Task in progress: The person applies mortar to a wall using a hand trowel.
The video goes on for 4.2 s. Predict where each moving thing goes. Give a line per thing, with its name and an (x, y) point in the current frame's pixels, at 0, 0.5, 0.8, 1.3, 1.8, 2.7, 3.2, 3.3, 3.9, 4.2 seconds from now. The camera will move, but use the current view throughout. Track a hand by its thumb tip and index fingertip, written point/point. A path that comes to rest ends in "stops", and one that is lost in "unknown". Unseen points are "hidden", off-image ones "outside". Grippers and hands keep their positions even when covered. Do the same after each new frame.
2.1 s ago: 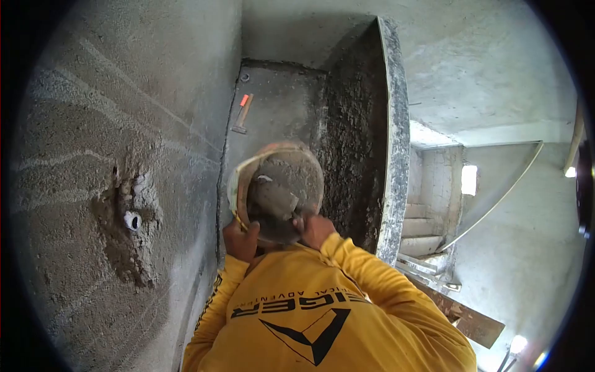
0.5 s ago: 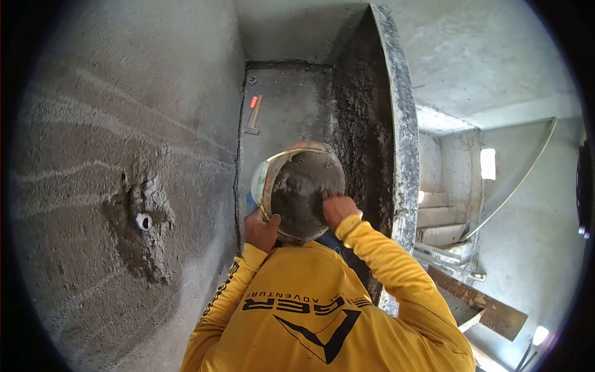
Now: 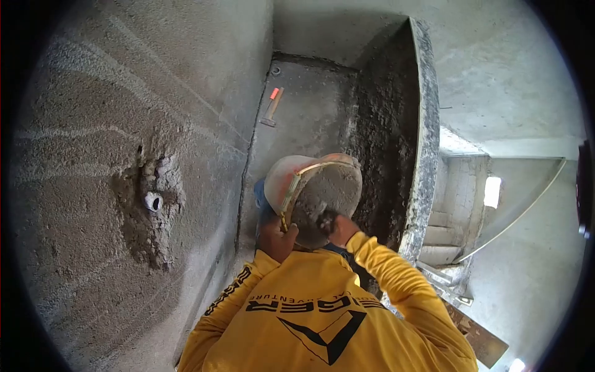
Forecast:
mortar bucket with yellow handle: (314, 197) (305, 185) (293, 175) (279, 178) (305, 178) (315, 176) (310, 182) (307, 183) (314, 178) (317, 185)
steel trowel with wooden handle: (318, 214) (305, 193) (318, 181) (405, 159) (387, 153) (405, 251) (342, 160) (352, 152) (332, 169) (320, 190)
left hand: (293, 225)/(286, 226) (276, 216)/(270, 221) (267, 202)/(263, 205) (251, 207)/(249, 211) (274, 198)/(272, 200) (282, 193)/(280, 192) (280, 199)/(275, 202) (277, 200)/(272, 201) (284, 199)/(283, 199) (288, 212)/(288, 205)
right hand: (327, 226)/(329, 219) (320, 217)/(328, 213) (332, 210)/(345, 196) (393, 177)/(388, 177) (386, 176)/(390, 178) (400, 275)/(402, 280) (371, 180)/(370, 179) (370, 160)/(365, 162) (364, 189)/(364, 181) (343, 208)/(341, 196)

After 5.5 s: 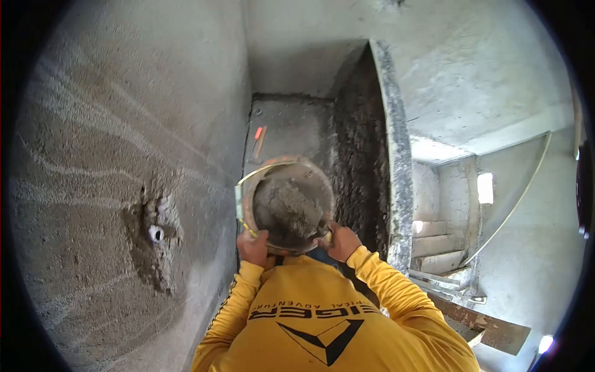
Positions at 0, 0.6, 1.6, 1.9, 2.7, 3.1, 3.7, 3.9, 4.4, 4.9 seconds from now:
mortar bucket with yellow handle: (288, 205) (268, 171) (287, 176) (281, 156) (296, 165) (285, 163) (298, 159) (301, 166) (303, 181) (294, 173)
steel trowel with wooden handle: (299, 214) (289, 121) (356, 118) (365, 114) (362, 134) (366, 88) (316, 150) (302, 178) (302, 197) (289, 189)
left hand: (264, 231)/(261, 231) (244, 192)/(244, 194) (259, 191)/(260, 188) (254, 170)/(254, 170) (268, 179)/(264, 181) (259, 177)/(255, 179) (272, 167)/(269, 169) (272, 176)/(270, 177) (275, 199)/(270, 200) (266, 190)/(262, 190)
right hand: (319, 239)/(330, 225) (310, 134)/(311, 140) (356, 132)/(365, 135) (364, 129)/(370, 135) (369, 156)/(377, 159) (368, 107)/(369, 111) (331, 167)/(330, 160) (321, 196)/(320, 190) (315, 210)/(318, 211) (301, 208)/(307, 207)

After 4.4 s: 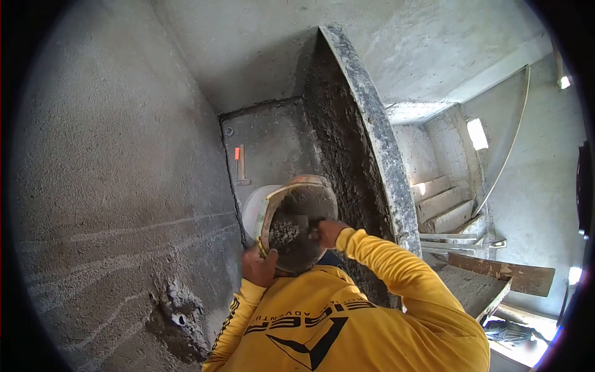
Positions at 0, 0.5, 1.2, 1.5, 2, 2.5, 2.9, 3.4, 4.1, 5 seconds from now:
mortar bucket with yellow handle: (293, 223) (281, 218) (247, 189) (243, 187) (249, 180) (259, 152) (250, 115) (250, 99) (251, 94) (278, 61)
steel trowel with wooden handle: (297, 228) (283, 226) (273, 169) (270, 105) (344, 177) (321, 105) (316, 75) (317, 73) (311, 75) (297, 74)
left hand: (271, 250)/(267, 253) (259, 245)/(256, 246) (227, 210)/(228, 210) (224, 206)/(224, 206) (226, 198)/(225, 200) (232, 163)/(231, 167) (228, 124)/(228, 126) (228, 103)/(227, 106) (229, 96)/(229, 97) (262, 60)/(257, 62)
right hand: (314, 238)/(317, 236) (300, 243)/(305, 238) (292, 188)/(304, 180) (290, 114)/(292, 118) (355, 200)/(363, 202) (320, 127)/(323, 131) (312, 86)/(313, 91) (310, 83)/(311, 89) (307, 94)/(316, 93) (313, 84)/(318, 80)

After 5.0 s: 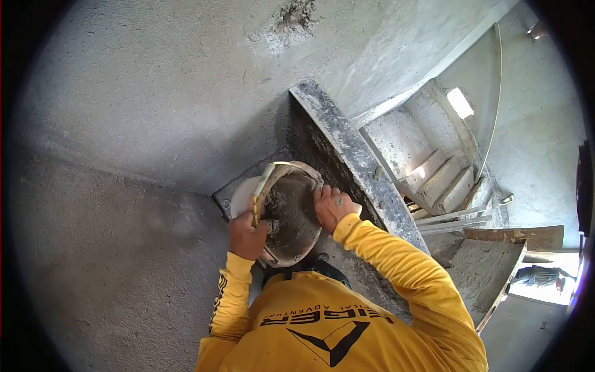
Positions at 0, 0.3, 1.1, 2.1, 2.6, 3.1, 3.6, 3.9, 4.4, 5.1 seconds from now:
mortar bucket with yellow handle: (281, 212) (294, 226) (259, 249) (261, 218) (257, 222) (245, 216) (251, 218) (247, 229) (257, 230) (319, 247)
steel trowel with wooden handle: (299, 198) (308, 235) (278, 239) (327, 196) (291, 145) (290, 118) (280, 122) (251, 178) (317, 206) (314, 239)
left hand: (263, 220)/(258, 222) (290, 244)/(284, 247) (242, 270)/(241, 269) (239, 235)/(238, 237) (233, 239)/(232, 235) (224, 235)/(223, 232) (228, 235)/(228, 240) (227, 247)/(228, 244) (233, 244)/(231, 241) (281, 255)/(278, 256)
right hand: (322, 208)/(323, 197) (315, 242)/(316, 239) (302, 260)/(309, 247) (345, 223)/(350, 215) (294, 160)/(299, 165) (292, 134)/(304, 143) (290, 147)/(298, 145) (280, 185)/(285, 189) (336, 237)/(336, 228) (336, 254)/(336, 244)

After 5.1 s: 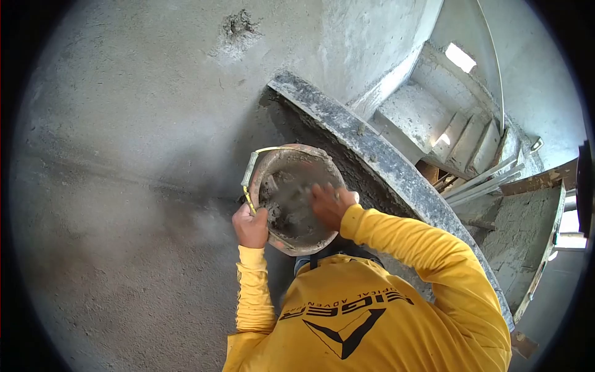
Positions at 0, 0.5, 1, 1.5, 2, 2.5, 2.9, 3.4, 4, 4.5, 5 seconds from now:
mortar bucket with yellow handle: (297, 198) (295, 217) (265, 216) (258, 214) (260, 217) (254, 196) (251, 203) (253, 195) (257, 201) (253, 210) (255, 198)
steel trowel with wooden handle: (297, 195) (311, 204) (293, 236) (268, 198) (282, 121) (285, 136) (282, 123) (275, 110) (277, 121) (305, 126) (293, 179)
left hand: (261, 208)/(260, 211) (282, 229)/(277, 234) (263, 236)/(261, 239) (243, 235)/(245, 238) (248, 237)/(249, 238) (238, 215)/(238, 214) (234, 220)/(233, 219) (234, 211)/(233, 214) (239, 217)/(240, 220) (240, 227)/(242, 229) (237, 209)/(237, 214)
right hand: (323, 207)/(322, 198) (336, 211)/(335, 204) (304, 244)/(307, 244) (285, 211)/(294, 198) (291, 137)/(294, 142) (297, 144)/(305, 142) (291, 130)/(294, 131) (286, 124)/(293, 122) (288, 138)/(296, 134) (308, 139)/(315, 141) (319, 197)/(319, 187)

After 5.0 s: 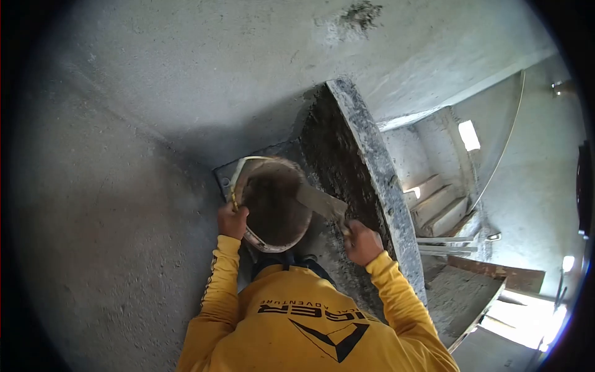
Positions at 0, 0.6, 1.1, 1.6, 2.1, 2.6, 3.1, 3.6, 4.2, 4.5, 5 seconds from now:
mortar bucket with yellow handle: (271, 204) (345, 252) (355, 268) (361, 287) (325, 254) (258, 244) (287, 234) (290, 233) (285, 236) (269, 236) (257, 214)
steel trowel with wooden handle: (325, 206) (338, 236) (341, 246) (339, 268) (317, 255) (330, 261) (360, 228) (371, 217) (378, 226) (328, 239) (344, 181)
left hand: (245, 208)/(242, 212) (310, 249)/(305, 250) (323, 269)/(317, 267) (344, 302)/(334, 306) (293, 268)/(289, 265) (238, 258)/(235, 258) (257, 245)/(255, 242) (259, 245)/(259, 243) (257, 247)/(255, 246) (242, 247)/(241, 245) (231, 223)/(231, 224)
right hand: (346, 237)/(349, 227) (351, 254)/(353, 244) (349, 272)/(352, 266) (348, 280)/(348, 275) (333, 285)/(335, 277) (357, 269)/(356, 269) (373, 247)/(378, 244) (378, 240)/(383, 239) (389, 254)/(392, 250) (358, 253)/(357, 248) (357, 204)/(362, 200)

